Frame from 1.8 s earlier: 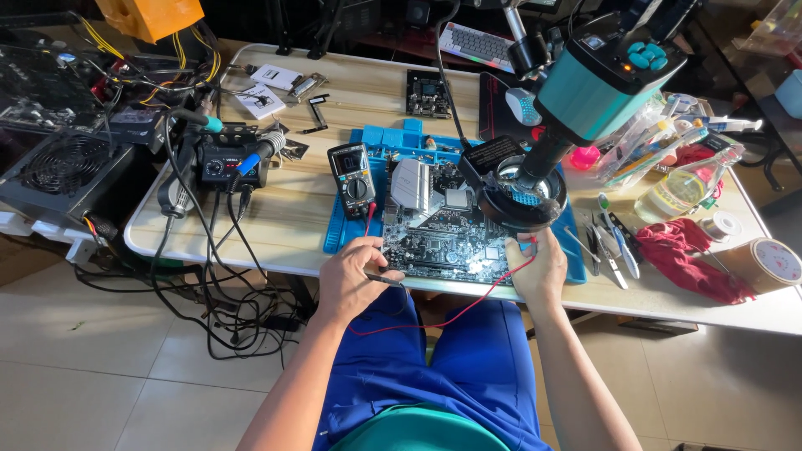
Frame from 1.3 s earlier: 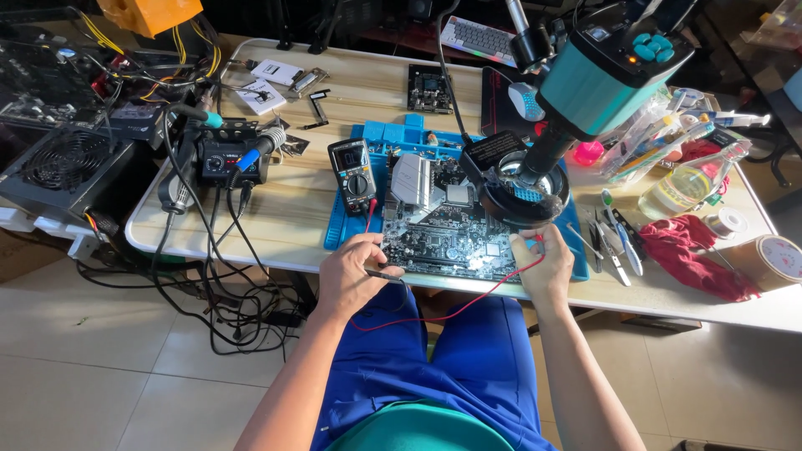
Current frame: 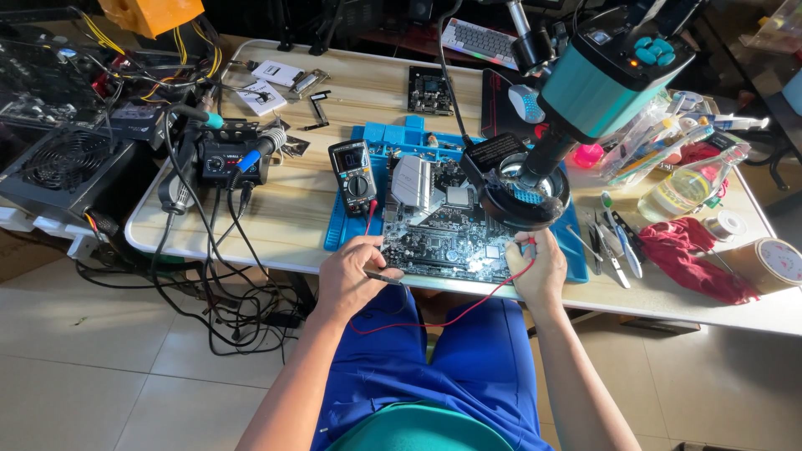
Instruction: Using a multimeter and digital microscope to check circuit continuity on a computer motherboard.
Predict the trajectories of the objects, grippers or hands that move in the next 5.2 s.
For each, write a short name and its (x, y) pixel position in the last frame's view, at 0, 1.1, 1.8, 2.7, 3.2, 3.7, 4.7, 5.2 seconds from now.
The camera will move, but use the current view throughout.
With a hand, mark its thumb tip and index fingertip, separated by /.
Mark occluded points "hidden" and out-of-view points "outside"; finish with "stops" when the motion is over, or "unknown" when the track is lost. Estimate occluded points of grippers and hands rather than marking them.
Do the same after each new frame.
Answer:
red multimeter probe: (531, 244) (529, 246) (540, 244) (539, 242) (536, 239) (536, 239) (544, 242) (550, 244)
black multimeter probe: (378, 277) (378, 277) (378, 283) (377, 279) (375, 277) (377, 278) (381, 278) (436, 302)
left hand: (397, 273)/(381, 269) (400, 273)/(381, 268) (404, 270)/(388, 258) (402, 273)/(387, 262) (396, 273)/(387, 264) (399, 272)/(388, 263) (405, 270)/(391, 254) (449, 284)/(453, 262)
right hand: (513, 246)/(518, 240) (514, 244)/(520, 238) (519, 244)/(525, 236) (515, 250)/(527, 234) (519, 250)/(529, 233) (519, 248)/(527, 236) (530, 245)/(536, 235) (535, 245)/(543, 239)

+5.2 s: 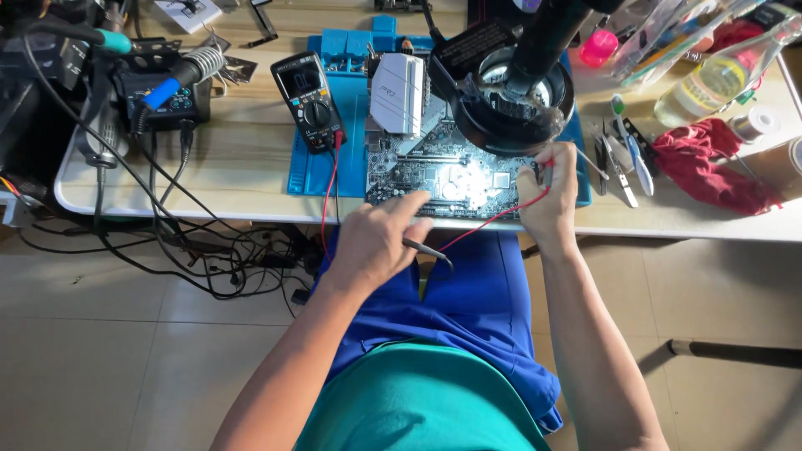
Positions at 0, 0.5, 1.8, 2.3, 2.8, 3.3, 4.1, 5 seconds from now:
red multimeter probe: (548, 167) (552, 171) (556, 166) (554, 167) (546, 166) (545, 165) (549, 164) (475, 211)
black multimeter probe: (416, 246) (469, 271) (417, 316) (417, 315) (381, 260) (384, 219) stops
left hand: (429, 224)/(433, 198) (476, 262)/(468, 205) (433, 303)/(432, 294) (433, 302)/(433, 296) (400, 229)/(400, 218) (409, 205)/(390, 187) (414, 215)/(384, 201) (410, 215)/(385, 200)
right hand: (530, 168)/(539, 162) (534, 177)/(543, 168) (532, 176)/(544, 172) (532, 176)/(542, 170) (528, 171)/(538, 162) (528, 171)/(536, 163) (529, 172)/(533, 164) (473, 216)/(461, 204)

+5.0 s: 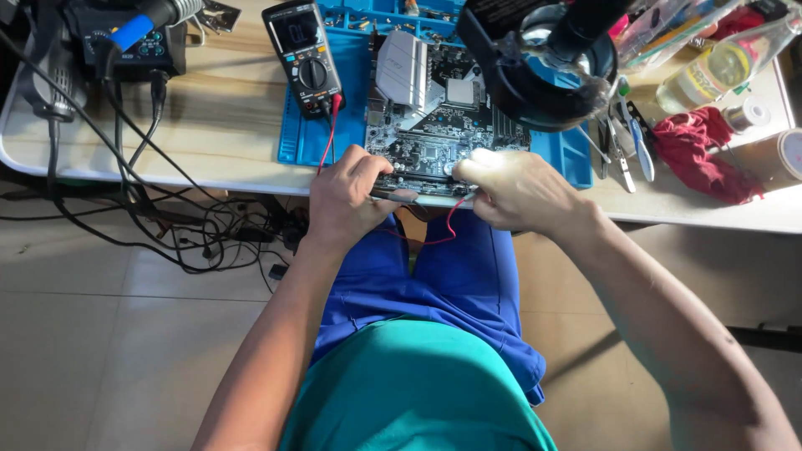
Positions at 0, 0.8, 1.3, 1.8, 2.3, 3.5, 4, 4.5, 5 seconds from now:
red multimeter probe: (482, 188) (481, 182) (477, 180) (474, 177) (465, 174) hidden hidden (566, 158) (528, 169)
right hand: (479, 193)/(468, 180) (460, 199)/(454, 174) (464, 192)/(464, 167) (457, 192)/(461, 166) (448, 188)/(452, 174) (597, 115)/(593, 120) (608, 107)/(599, 80) (552, 152)/(542, 143) (518, 167)/(513, 163)

